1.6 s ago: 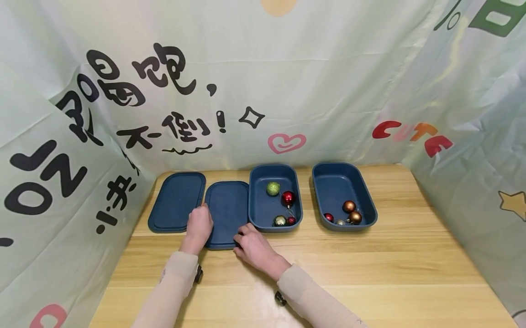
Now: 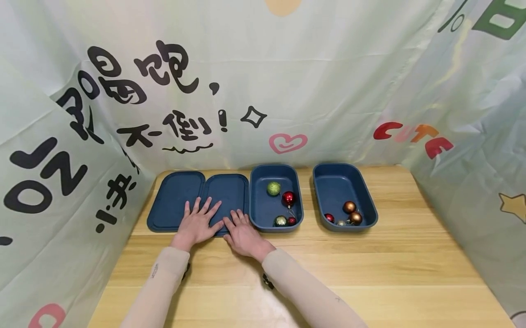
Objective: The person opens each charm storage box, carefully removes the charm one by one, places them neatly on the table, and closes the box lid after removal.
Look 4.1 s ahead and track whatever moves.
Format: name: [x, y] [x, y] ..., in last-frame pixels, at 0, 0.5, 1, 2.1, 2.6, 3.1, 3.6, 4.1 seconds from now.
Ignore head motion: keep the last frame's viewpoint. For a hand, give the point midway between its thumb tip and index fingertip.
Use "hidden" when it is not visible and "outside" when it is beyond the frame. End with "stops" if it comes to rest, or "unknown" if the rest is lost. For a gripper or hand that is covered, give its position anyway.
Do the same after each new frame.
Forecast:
left hand: [225, 213] [225, 210] [224, 209] [249, 192] [263, 191] [263, 192] unknown
right hand: [228, 228] [228, 223] [228, 224] [274, 185] [279, 185] [278, 187] stops

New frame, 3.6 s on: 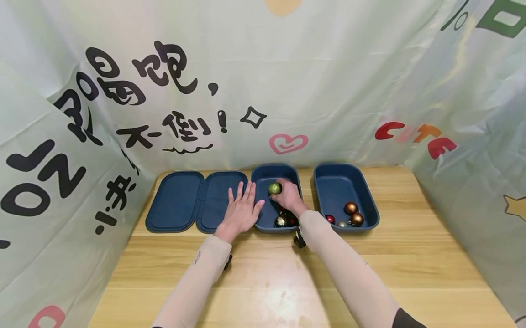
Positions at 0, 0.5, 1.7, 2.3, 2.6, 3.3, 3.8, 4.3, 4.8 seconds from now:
green glitter ball ornament: [275, 189] [273, 189] [278, 206] [277, 230] [272, 240] [271, 253] stops
right hand: [277, 189] [275, 189] [280, 207] [278, 230] [274, 242] [272, 255] stops

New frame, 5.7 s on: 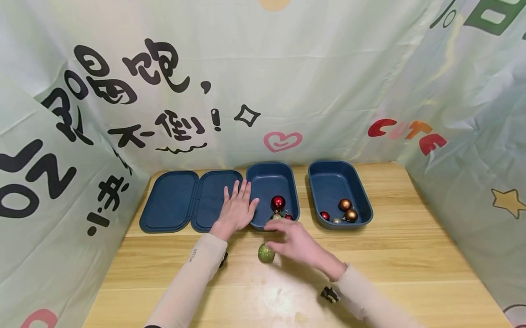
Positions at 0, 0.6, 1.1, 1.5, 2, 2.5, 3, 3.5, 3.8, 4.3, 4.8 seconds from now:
large shiny red ball ornament: [278, 202] [278, 202] [277, 201] [272, 202] [271, 197] [270, 196] [270, 193] [274, 195] [277, 199] [282, 213] [288, 228]
right hand: [269, 237] [278, 197] [276, 197] [276, 200] [272, 199] [271, 198] [273, 193] [277, 196] [281, 200] [285, 215] [290, 232]

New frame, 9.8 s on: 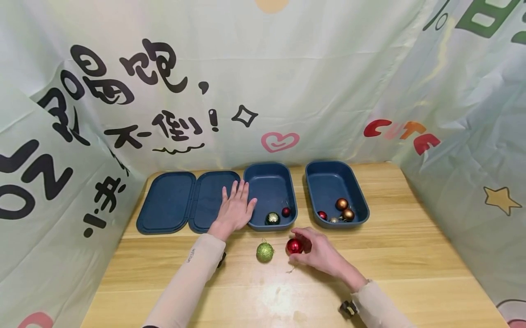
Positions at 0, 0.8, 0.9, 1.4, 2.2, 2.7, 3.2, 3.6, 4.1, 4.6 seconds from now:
shiny gold ball ornament: [272, 219] [272, 219] [272, 219] [272, 219] [267, 216] [265, 214] [264, 213] [261, 212] [263, 211] [270, 207]
right hand: [295, 246] [284, 217] [281, 215] [276, 214] [272, 211] [271, 212] [269, 215] [267, 214] [268, 213] [275, 208]

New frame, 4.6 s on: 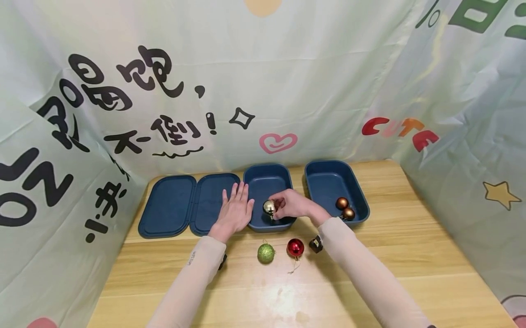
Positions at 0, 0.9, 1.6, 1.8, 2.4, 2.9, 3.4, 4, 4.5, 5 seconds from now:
shiny gold ball ornament: [270, 208] [293, 215] [309, 225] [313, 229] [319, 239] [322, 242] stops
right hand: [275, 209] [297, 218] [315, 229] [319, 232] [325, 243] stops

